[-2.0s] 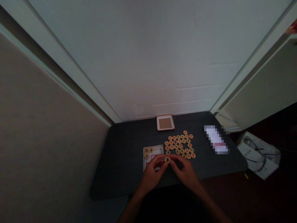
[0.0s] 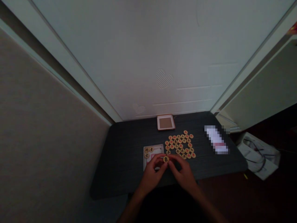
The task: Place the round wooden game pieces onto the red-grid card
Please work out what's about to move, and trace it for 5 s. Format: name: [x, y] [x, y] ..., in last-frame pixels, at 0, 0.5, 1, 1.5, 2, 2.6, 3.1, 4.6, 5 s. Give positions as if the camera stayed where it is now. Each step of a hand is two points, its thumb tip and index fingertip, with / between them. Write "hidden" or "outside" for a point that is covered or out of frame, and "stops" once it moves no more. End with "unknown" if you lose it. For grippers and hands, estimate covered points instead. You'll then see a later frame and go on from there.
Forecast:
round wooden game piece: [166, 159] [166, 162] [165, 163] [164, 161] [161, 162] [154, 158] [147, 161] [146, 161] hidden
left hand: [167, 164]/[167, 156] [168, 165]/[169, 159] [167, 165]/[168, 159] [164, 164]/[165, 157] [159, 162]/[161, 159] [144, 162]/[146, 157] [143, 163]/[144, 156] [146, 163]/[147, 156] [148, 162]/[149, 157]
right hand: [170, 163]/[167, 157] [169, 162]/[168, 160] [167, 161]/[168, 160] [166, 161]/[165, 159] [162, 166]/[160, 160] [155, 159]/[155, 157] [148, 159]/[148, 158] [157, 156]/[155, 155] [163, 161]/[161, 159]

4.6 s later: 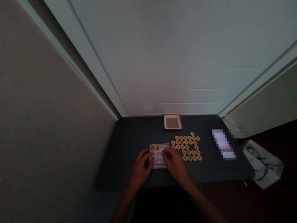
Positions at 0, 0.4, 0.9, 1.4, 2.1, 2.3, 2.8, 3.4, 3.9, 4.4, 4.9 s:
left hand: [152, 160]/[154, 154] [154, 159]/[155, 154] [154, 158]/[154, 151] [154, 155]/[152, 147] [154, 155]/[151, 147] [153, 154]/[151, 147] [155, 158]/[152, 148] [154, 152]/[150, 145] [156, 157]/[151, 147] [155, 156]/[151, 147] [152, 153]/[150, 146]
right hand: [164, 155]/[162, 153] [170, 160]/[168, 159] [169, 164]/[167, 163] [171, 167]/[167, 165] [171, 168]/[167, 165] [171, 168]/[167, 165] [172, 168]/[167, 166] [172, 168]/[167, 166] [171, 168]/[167, 166] [171, 169]/[167, 167] [184, 160]/[181, 158]

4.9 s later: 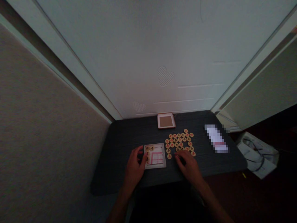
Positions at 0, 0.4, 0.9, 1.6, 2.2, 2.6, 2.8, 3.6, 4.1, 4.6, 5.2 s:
round wooden game piece: [175, 140] [175, 140] [175, 140] hidden hidden hidden hidden hidden hidden hidden [171, 145]
left hand: [145, 154]/[143, 147] [146, 152]/[146, 152] [144, 152]/[143, 151] [145, 154]/[143, 152] stops
right hand: [177, 158]/[174, 155] [188, 149]/[186, 147] [181, 143]/[179, 141] [176, 141]/[174, 140] [175, 141]/[175, 141] [175, 141]/[176, 140] [176, 141]/[176, 140] [176, 141]/[176, 140] [176, 141]/[176, 139] [176, 140]/[177, 138] [170, 148]/[169, 141]

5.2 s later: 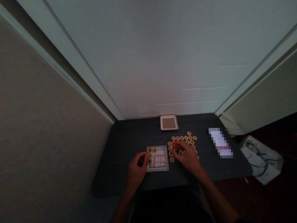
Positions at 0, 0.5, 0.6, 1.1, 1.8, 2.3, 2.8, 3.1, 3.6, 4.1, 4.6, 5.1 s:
round wooden game piece: [175, 149] [165, 157] [165, 158] [165, 158] [164, 157] [165, 159] [166, 162] [166, 163] [170, 162] [171, 163] [174, 172] [174, 169]
left hand: [148, 156]/[148, 155] [163, 156]/[164, 155] [163, 156]/[165, 155] [163, 157]/[164, 154] [163, 161]/[164, 153] [164, 163]/[164, 157] [165, 165]/[166, 159] [166, 166]/[166, 159] [168, 162]/[170, 159] [170, 168]/[171, 160] [172, 179]/[173, 172] [173, 174]/[173, 165]
right hand: [173, 151]/[173, 144] [166, 162]/[163, 156] [166, 163]/[163, 156] [167, 163]/[165, 156] [167, 162]/[164, 155] [168, 164]/[165, 157] [168, 166]/[166, 160] [168, 167]/[166, 162] [171, 166]/[169, 160] [172, 168]/[171, 161] [174, 176]/[173, 171] [177, 175]/[174, 166]

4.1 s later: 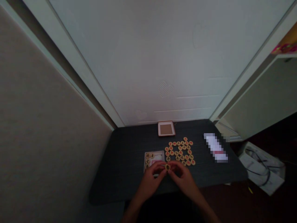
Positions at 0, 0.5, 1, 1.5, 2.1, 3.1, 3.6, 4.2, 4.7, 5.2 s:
round wooden game piece: [168, 167] [170, 176] [170, 172] [170, 178] [168, 175] [167, 175] [165, 175] [157, 157] stops
left hand: [167, 171]/[168, 164] [168, 182]/[169, 176] [169, 177]/[169, 169] [169, 183]/[171, 175] [167, 180]/[169, 172] [167, 180]/[168, 173] [165, 180]/[168, 173] [155, 160]/[158, 155] [156, 159]/[158, 155] [157, 159]/[158, 151]
right hand: [168, 171]/[167, 165] [170, 180]/[170, 176] [173, 178]/[170, 170] [171, 183]/[169, 175] [171, 175]/[167, 171] [170, 175]/[167, 173] [168, 174]/[167, 173] [167, 178]/[164, 174] [164, 178]/[161, 175] [165, 178]/[162, 178]

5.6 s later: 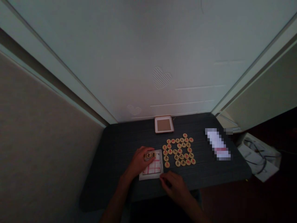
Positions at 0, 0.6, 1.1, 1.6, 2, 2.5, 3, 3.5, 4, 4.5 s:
left hand: [153, 158]/[154, 150] [152, 157]/[154, 151] [152, 158]/[154, 151] [148, 160]/[154, 151] [152, 157]/[154, 151] [150, 158]/[152, 152] [140, 160]/[142, 154] stops
right hand: [162, 181]/[159, 180] [163, 181]/[160, 181] [163, 180]/[161, 180] [163, 180]/[161, 180] [163, 180]/[161, 181] [166, 179]/[163, 178] [192, 167]/[189, 163] [194, 153]/[193, 148] [192, 150]/[191, 147] [193, 154]/[192, 150]

